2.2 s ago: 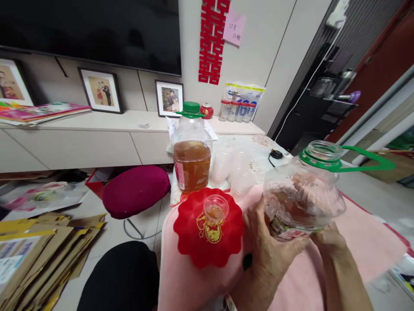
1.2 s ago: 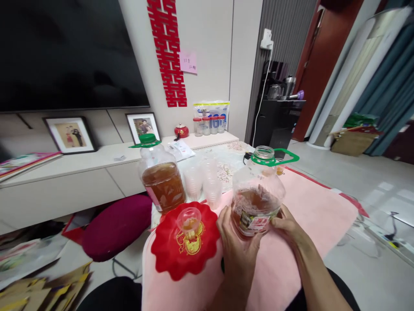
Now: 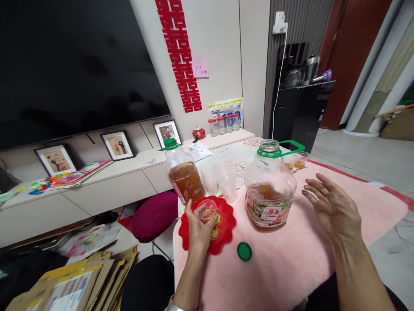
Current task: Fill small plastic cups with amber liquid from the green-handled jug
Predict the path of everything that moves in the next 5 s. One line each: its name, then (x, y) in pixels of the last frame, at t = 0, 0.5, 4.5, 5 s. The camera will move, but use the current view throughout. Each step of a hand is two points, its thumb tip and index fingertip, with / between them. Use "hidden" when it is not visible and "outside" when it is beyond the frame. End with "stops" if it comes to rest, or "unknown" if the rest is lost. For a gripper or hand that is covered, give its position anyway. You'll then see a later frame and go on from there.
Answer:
small clear plastic cup: (206, 213) (216, 225) (313, 168) (315, 167)
left hand: (216, 213)/(191, 200) (229, 226)/(199, 203) unknown
right hand: (327, 190)/(318, 176) (287, 213)/(283, 215) (328, 160)/(325, 162) (309, 167)/(312, 179)

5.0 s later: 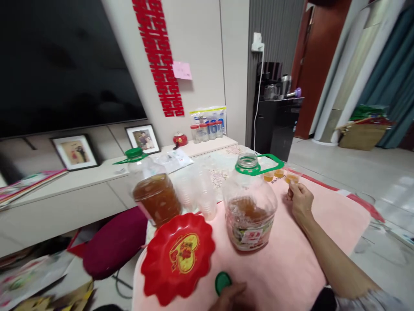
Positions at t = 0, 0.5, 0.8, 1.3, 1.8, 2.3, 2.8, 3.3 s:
small clear plastic cup: hidden hidden hidden hidden hidden (203, 195) (184, 225) (181, 239)
right hand: (288, 177)/(291, 190) (264, 199)/(270, 205) (261, 201)/(267, 207) (261, 203)/(265, 207) (260, 204)/(264, 208) stops

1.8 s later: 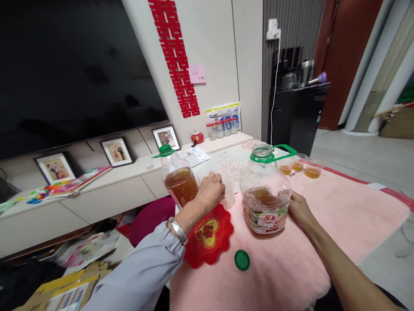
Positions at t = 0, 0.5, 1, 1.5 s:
small clear plastic cup: hidden (221, 186) (206, 209) (204, 221)
left hand: (222, 197)/(221, 195) (221, 188)/(219, 189) (201, 213)/(200, 218) (201, 225)/(201, 225)

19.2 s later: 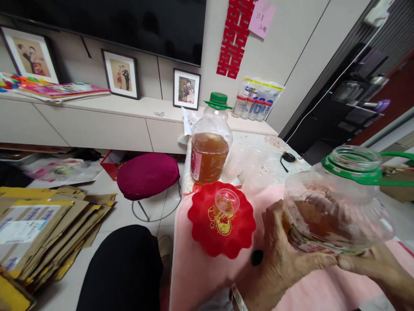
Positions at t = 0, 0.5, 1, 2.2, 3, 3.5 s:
open clear jug with green handle: (336, 207) (327, 199) (325, 205) (321, 213) stops
small clear plastic cup: (226, 206) (226, 206) (226, 206) (224, 202) (276, 262) (290, 283)
left hand: (340, 263)/(292, 206) (323, 247)/(281, 198) (313, 244)/(284, 204) (236, 209)/(210, 181) (303, 283)/(255, 220) (300, 310)/(268, 235)

